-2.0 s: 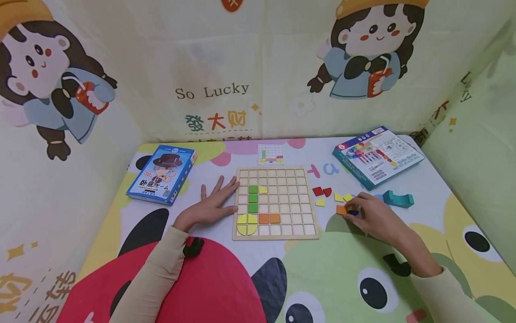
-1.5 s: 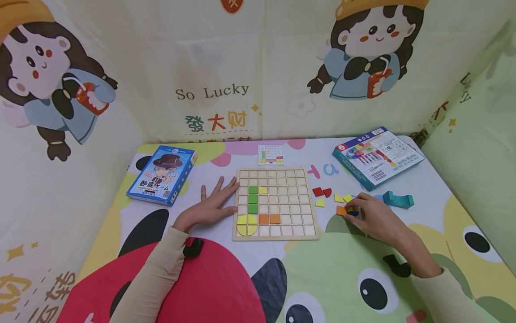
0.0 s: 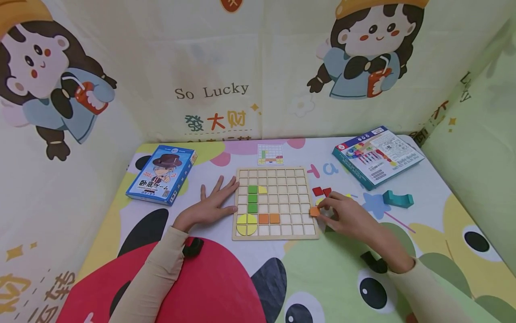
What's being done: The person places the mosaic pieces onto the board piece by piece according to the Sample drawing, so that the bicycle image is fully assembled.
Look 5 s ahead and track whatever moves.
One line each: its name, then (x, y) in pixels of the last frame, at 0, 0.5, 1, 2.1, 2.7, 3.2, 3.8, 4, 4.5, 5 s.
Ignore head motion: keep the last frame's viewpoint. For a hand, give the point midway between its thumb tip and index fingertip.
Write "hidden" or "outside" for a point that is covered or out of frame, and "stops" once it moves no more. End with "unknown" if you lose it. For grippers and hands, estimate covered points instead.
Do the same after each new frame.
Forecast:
orange square tile: (314, 212) (302, 213) (292, 216) (285, 218) stops
right hand: (320, 217) (306, 219) (295, 222) (289, 225) (291, 224) (316, 220) (345, 219) (350, 219) stops

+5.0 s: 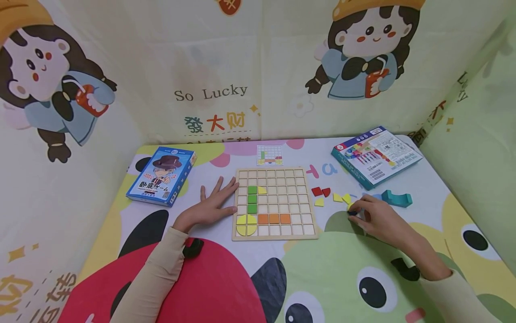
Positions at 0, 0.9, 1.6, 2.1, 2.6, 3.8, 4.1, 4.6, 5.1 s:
blue semicircle tile: (352, 213) (353, 215) (353, 217) (353, 216) (349, 217) (305, 217) (294, 221) (281, 226) (275, 229)
right hand: (352, 220) (354, 221) (355, 223) (357, 223) (354, 224) (306, 224) (295, 227) (282, 232) (276, 236)

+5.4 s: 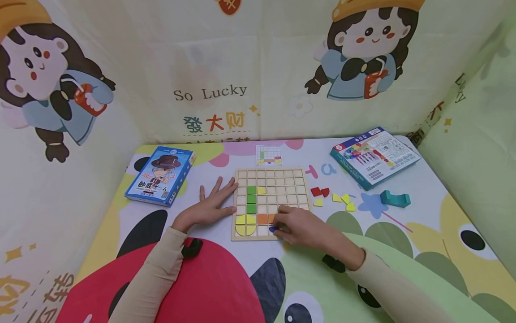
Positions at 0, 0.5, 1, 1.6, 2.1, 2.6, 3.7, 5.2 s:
right hand: (274, 236) (276, 236) (275, 234) (276, 234) (289, 226) (316, 210) (322, 207) (323, 209)

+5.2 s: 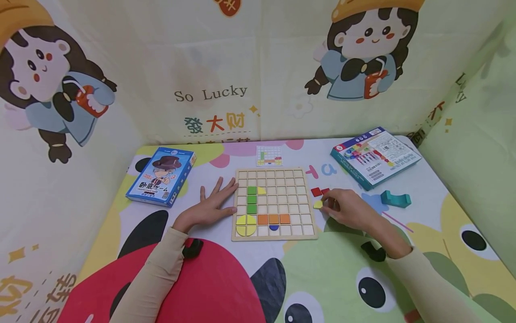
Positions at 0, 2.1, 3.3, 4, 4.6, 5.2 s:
yellow quarter-circle tile: (318, 205) (296, 218) stops
right hand: (323, 210) (299, 224) (302, 222) (324, 207) (335, 203) (336, 203)

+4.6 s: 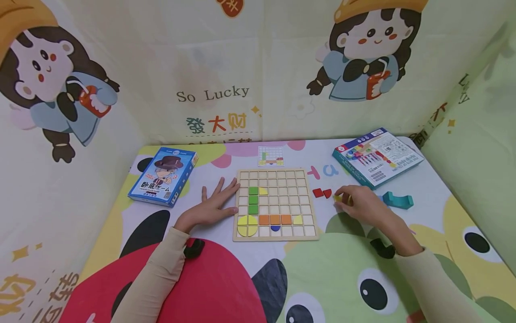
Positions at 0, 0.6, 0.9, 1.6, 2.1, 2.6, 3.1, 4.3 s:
yellow quarter-circle tile: (339, 198) (338, 199) (338, 199) (337, 199) (332, 202) (322, 209) (312, 216) (308, 219)
right hand: (337, 204) (338, 204) (339, 204) (339, 204) (334, 208) (324, 215) (313, 222) (306, 225)

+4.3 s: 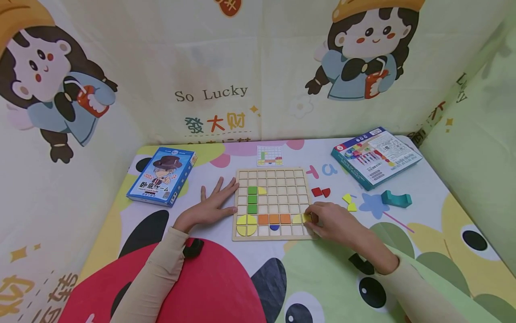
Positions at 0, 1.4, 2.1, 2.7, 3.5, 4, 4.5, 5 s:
right hand: (305, 224) (337, 211) (351, 213) (353, 215) stops

